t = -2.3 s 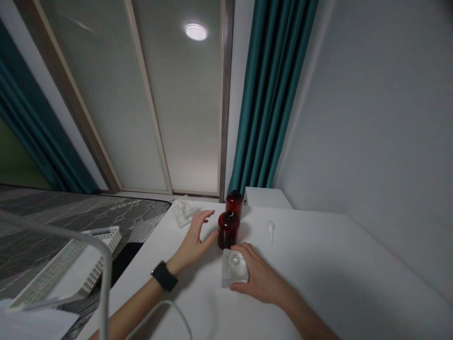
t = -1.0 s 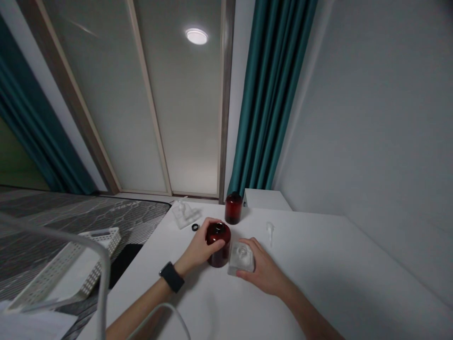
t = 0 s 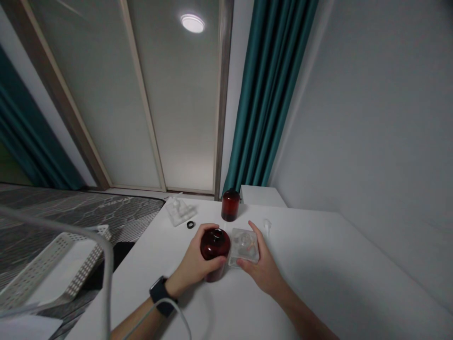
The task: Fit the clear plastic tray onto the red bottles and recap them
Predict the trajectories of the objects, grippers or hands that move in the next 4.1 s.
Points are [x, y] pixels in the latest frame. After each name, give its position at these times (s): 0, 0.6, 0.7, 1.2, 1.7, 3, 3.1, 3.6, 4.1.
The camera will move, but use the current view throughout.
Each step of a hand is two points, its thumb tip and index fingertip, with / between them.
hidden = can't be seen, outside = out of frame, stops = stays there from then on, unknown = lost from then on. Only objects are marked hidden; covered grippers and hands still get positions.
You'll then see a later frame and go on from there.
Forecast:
left hand: [223, 256]/[218, 229] [221, 263]/[218, 230] [223, 263]/[219, 232] [225, 268]/[222, 234] [222, 267]/[222, 236] [226, 265]/[223, 233] [227, 266]/[223, 233] [229, 269]/[225, 236] [229, 271]/[226, 237]
right hand: [236, 259]/[248, 224] [238, 262]/[247, 224] [239, 262]/[248, 224] [240, 263]/[249, 222] [241, 265]/[248, 223] [243, 265]/[247, 228] [244, 264]/[247, 226] stops

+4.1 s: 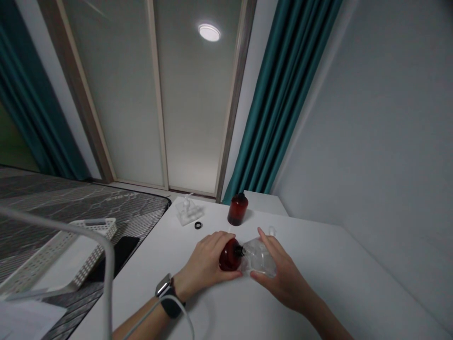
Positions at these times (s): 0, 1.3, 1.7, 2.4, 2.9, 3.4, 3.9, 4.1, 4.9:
clear square plastic bottle: [258, 258] [257, 249] [256, 248] [255, 248] [255, 246] stops
left hand: [238, 273]/[237, 240] [236, 265]/[232, 235] [237, 263]/[232, 234] [238, 263]/[232, 234] [237, 262]/[231, 233] [236, 261]/[230, 234] stops
right hand: [255, 270]/[256, 228] [253, 263]/[249, 220] [250, 262]/[247, 218] [250, 262]/[246, 218] [250, 261]/[245, 218] [250, 261]/[245, 218] [248, 260]/[243, 216] stops

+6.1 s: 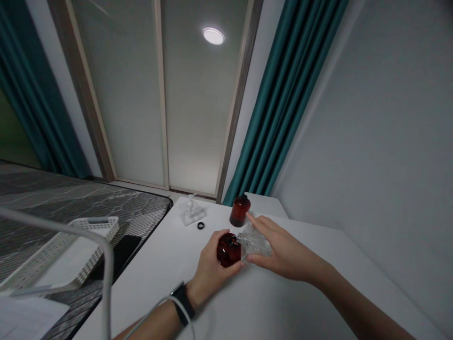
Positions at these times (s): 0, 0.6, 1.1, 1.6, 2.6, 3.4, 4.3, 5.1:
right hand: [249, 258]/[244, 215] [248, 258]/[244, 215] [248, 259]/[242, 216] [248, 259]/[242, 216] [246, 258]/[239, 214] [244, 259]/[240, 215] [243, 256]/[237, 214] [242, 253]/[235, 213]

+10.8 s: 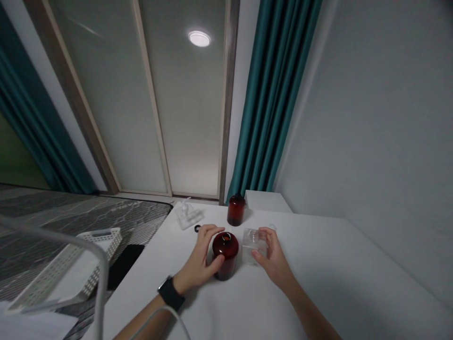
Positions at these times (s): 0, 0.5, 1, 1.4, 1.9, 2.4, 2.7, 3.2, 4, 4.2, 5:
dark red round bottle: [225, 255] [230, 254] [235, 257] stops
clear square plastic bottle: [254, 246] [255, 242] [254, 238] [250, 234] [241, 219] [238, 221] [235, 220] [239, 221] stops
left hand: [225, 255]/[226, 231] [227, 259]/[231, 232] [237, 262]/[237, 236] [218, 230]/[225, 224] [232, 214]/[234, 205] [233, 219]/[241, 212] [229, 218]/[237, 211] [231, 223]/[239, 207] [233, 226]/[239, 204] stops
right hand: [252, 249]/[260, 232] [252, 245]/[261, 230] [257, 239]/[258, 232] [257, 229]/[257, 225] [246, 220]/[245, 205] [243, 219]/[240, 206] [241, 218]/[238, 207] [243, 222]/[239, 209] [244, 226]/[241, 208] stops

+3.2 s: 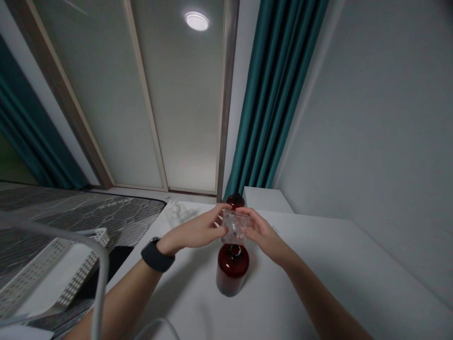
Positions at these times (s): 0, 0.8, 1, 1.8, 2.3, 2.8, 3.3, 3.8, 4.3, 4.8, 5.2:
left hand: [226, 229]/[236, 210] [228, 234]/[236, 206] stops
right hand: [240, 229]/[236, 212] [241, 234]/[239, 212] [241, 236]/[238, 212] [242, 237]/[238, 212] [244, 239]/[239, 211] stops

